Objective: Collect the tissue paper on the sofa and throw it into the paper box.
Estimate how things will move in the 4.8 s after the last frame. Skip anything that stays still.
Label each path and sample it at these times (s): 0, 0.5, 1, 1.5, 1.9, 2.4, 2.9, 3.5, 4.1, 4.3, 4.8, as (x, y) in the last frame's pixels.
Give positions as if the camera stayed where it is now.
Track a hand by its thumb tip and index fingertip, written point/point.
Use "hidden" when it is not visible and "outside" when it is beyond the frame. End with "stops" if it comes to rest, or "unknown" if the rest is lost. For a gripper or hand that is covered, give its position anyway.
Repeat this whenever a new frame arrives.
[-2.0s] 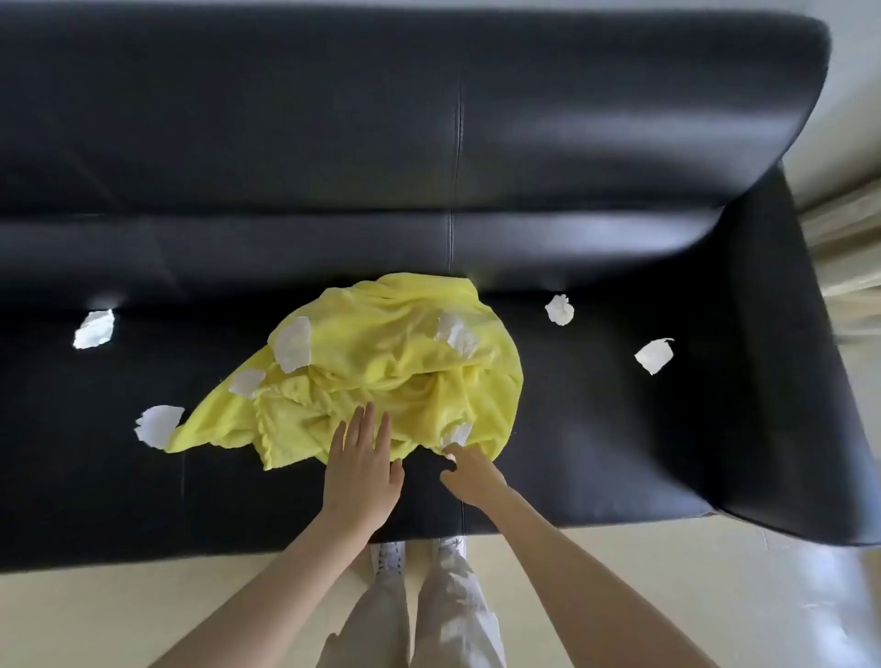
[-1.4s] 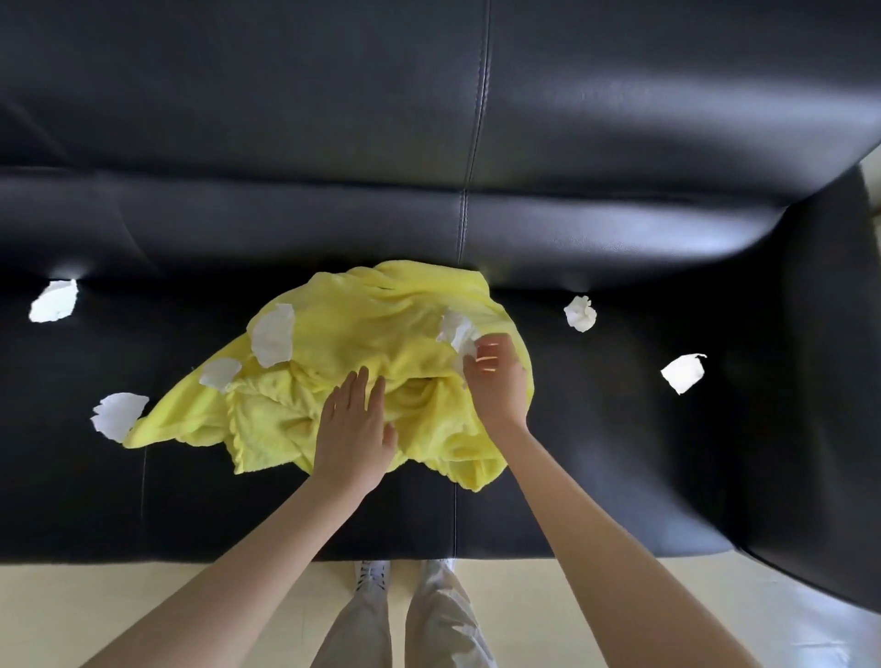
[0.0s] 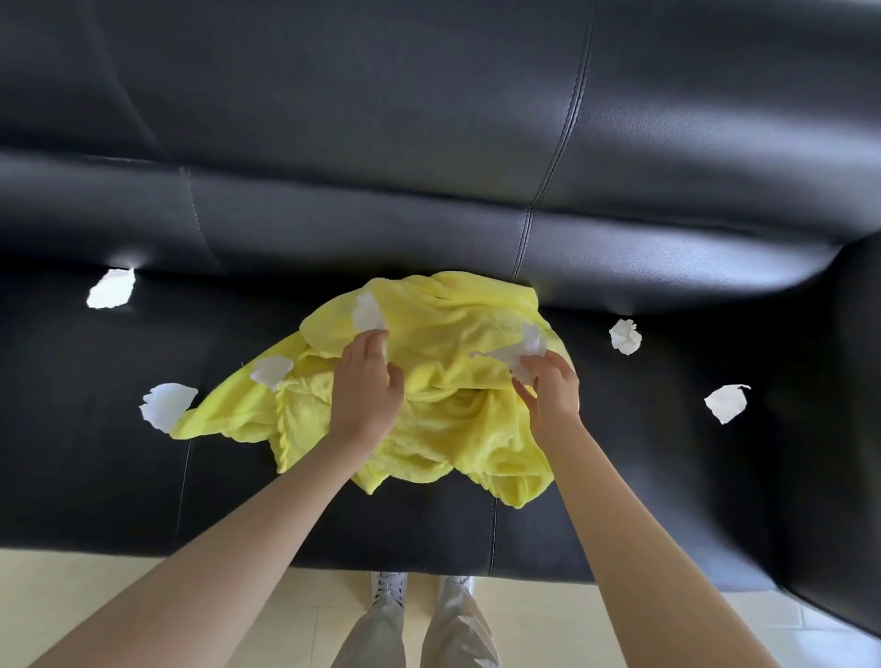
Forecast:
white tissue piece: (518, 351) (532, 371) hidden hidden hidden hidden hidden hidden hidden hidden hidden
white tissue piece: (368, 315) (530, 369) (572, 382) (631, 396) (610, 390) (578, 380) (562, 388) (591, 412) (681, 493) (752, 521) outside
white tissue piece: (725, 402) (725, 402) (725, 402) (725, 402) (709, 379) hidden hidden hidden hidden hidden hidden
left hand: (389, 359)/(386, 329) (526, 345)/(538, 360) (575, 376)/(568, 375) (629, 384)/(629, 378) (610, 378)/(606, 373) (587, 379)/(566, 372) (571, 385)/(541, 373) (605, 397)/(578, 404) (691, 493)/(685, 483) (762, 516)/(759, 504) outside
right hand: (523, 362)/(527, 348) (533, 373)/(535, 366) (610, 413)/(605, 409) (703, 433)/(710, 410) (701, 409)/(699, 383) (647, 405)/(623, 382) (633, 388)/(623, 358) (634, 473)/(607, 443) (718, 495)/(696, 490) (777, 534)/(757, 523) outside

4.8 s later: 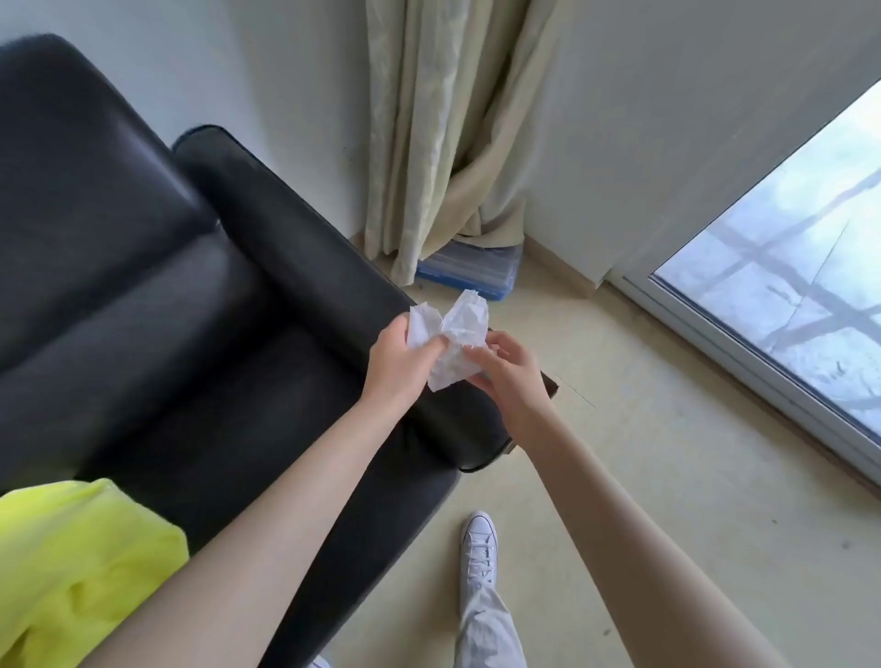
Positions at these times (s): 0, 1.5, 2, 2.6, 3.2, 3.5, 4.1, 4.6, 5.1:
white tissue piece: (452, 337) (492, 361) hidden hidden hidden hidden hidden hidden hidden
left hand: (451, 331)/(436, 323) (442, 279)/(444, 265) (60, 499)/(65, 469) outside outside outside outside outside outside
right hand: (466, 347)/(466, 345) (492, 331)/(487, 332) (229, 372)/(218, 361) outside outside outside outside outside outside

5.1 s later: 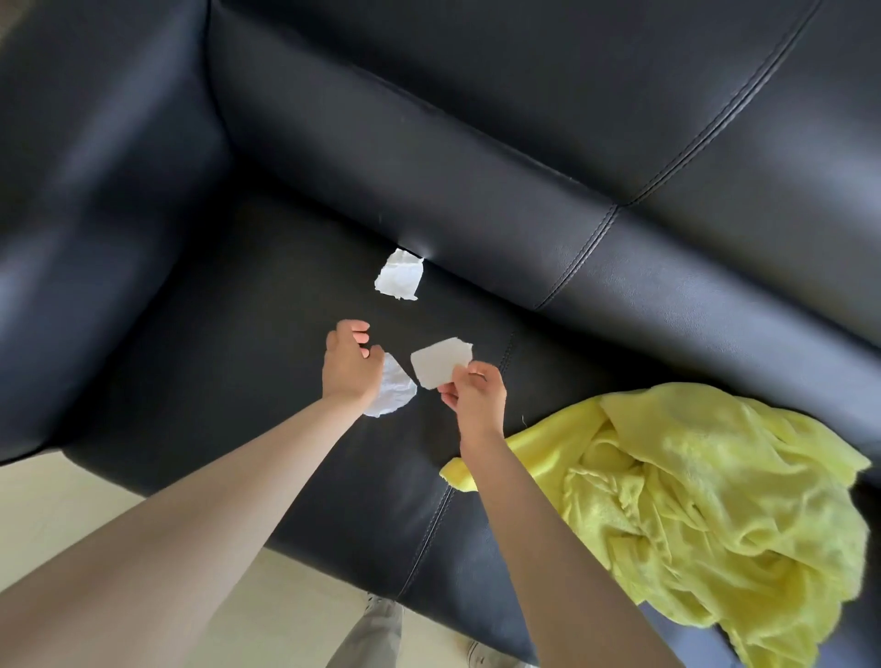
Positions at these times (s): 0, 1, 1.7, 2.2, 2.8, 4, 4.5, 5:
white tissue piece: (440, 362) (466, 375) (497, 422) (510, 435) (584, 502) outside outside outside
white tissue piece: (391, 387) (483, 357) (507, 395) (515, 411) hidden hidden hidden hidden
white tissue piece: (399, 274) (399, 274) (427, 295) (507, 369) hidden hidden hidden hidden
left hand: (372, 347)/(367, 326) (399, 333)/(421, 304) (452, 365)/(464, 331) (498, 422)/(513, 393) (569, 505)/(588, 484) outside outside outside
right hand: (462, 370)/(463, 369) (476, 383)/(481, 382) (515, 433)/(515, 420) (524, 456)/(521, 442) (605, 515)/(599, 504) outside outside outside

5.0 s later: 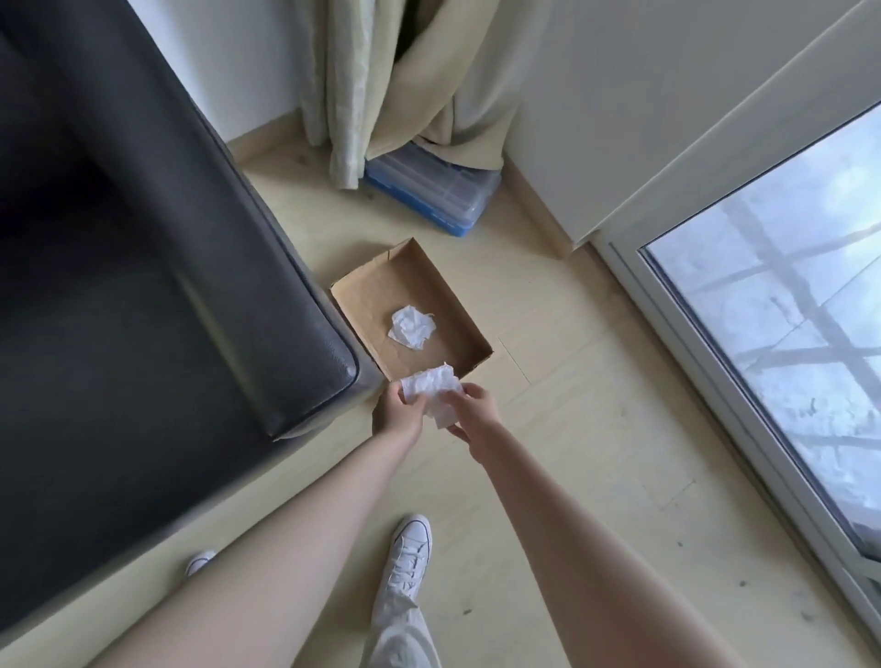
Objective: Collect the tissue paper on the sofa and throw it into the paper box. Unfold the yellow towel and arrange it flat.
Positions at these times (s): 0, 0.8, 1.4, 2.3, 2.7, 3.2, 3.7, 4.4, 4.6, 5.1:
white tissue piece: (434, 391) (425, 334) hidden hidden hidden hidden hidden hidden hidden hidden
left hand: (421, 393)/(411, 388) (375, 418)/(379, 423) (238, 485)/(252, 477) outside outside outside unknown
right hand: (443, 397)/(442, 392) (426, 397)/(420, 397) (287, 477)/(268, 483) outside outside outside unknown

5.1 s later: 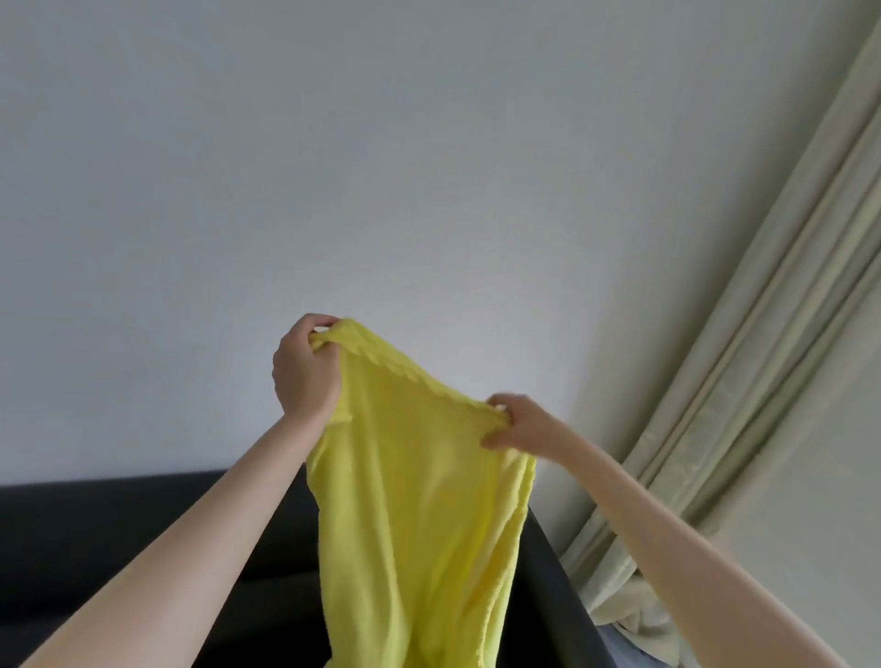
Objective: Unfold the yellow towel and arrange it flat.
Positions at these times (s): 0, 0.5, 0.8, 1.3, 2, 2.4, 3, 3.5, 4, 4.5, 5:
yellow towel: (420, 503) (379, 491) (384, 495) (392, 569) (402, 571) (385, 591) (374, 597) (384, 592) (383, 622) (380, 627) (398, 606)
left hand: (322, 346)/(341, 323) (220, 295)/(230, 293) (221, 341)/(236, 357) (301, 438)/(275, 457) (420, 452)/(398, 434) (379, 411)/(374, 415) (349, 422)/(346, 424) (380, 459)/(378, 459) (389, 475)/(390, 470) (387, 480)/(389, 470) (394, 462)/(370, 455)
right hand: (486, 444)/(484, 417) (530, 437)/(520, 449) (514, 339)/(508, 351) (487, 487)/(498, 494) (438, 396)/(435, 390) (392, 510)/(395, 490) (376, 526)/(387, 521) (413, 448)/(420, 456) (413, 481)/(407, 481) (396, 496)/(394, 481) (440, 444)/(438, 445)

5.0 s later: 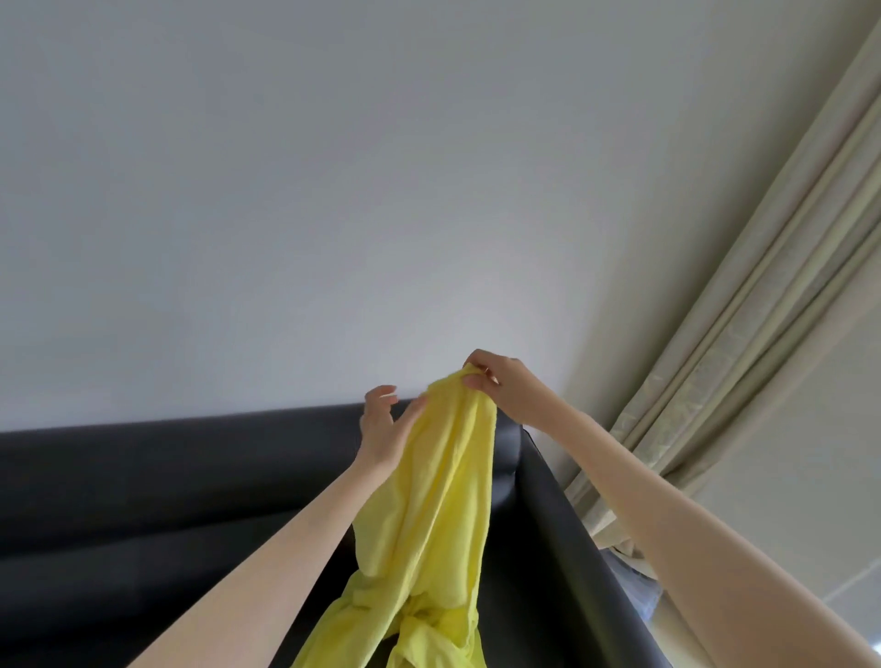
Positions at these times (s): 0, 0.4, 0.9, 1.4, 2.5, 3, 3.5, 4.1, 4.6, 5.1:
yellow towel: (420, 530) (446, 519) (474, 486) (446, 462) (412, 265) (423, 233) (403, 264) (367, 246) (329, 283) (328, 339)
left hand: (424, 394)/(398, 389) (473, 453)/(470, 440) (421, 483)/(391, 441) (314, 382)/(297, 381) (165, 36)/(162, 30) (302, 102)/(275, 84) (304, 149)/(298, 161) (142, 68)/(143, 60) (110, 116)/(114, 109) (128, 184)/(151, 207)
right hand: (468, 376)/(466, 378) (532, 322)/(521, 325) (639, 325)/(626, 318) (639, 326)/(632, 321) (554, 70)/(556, 104) (615, 53)/(605, 35) (523, 117)/(525, 132) (567, 129)/(556, 128) (524, 136)/(517, 142) (484, 159)/(473, 177)

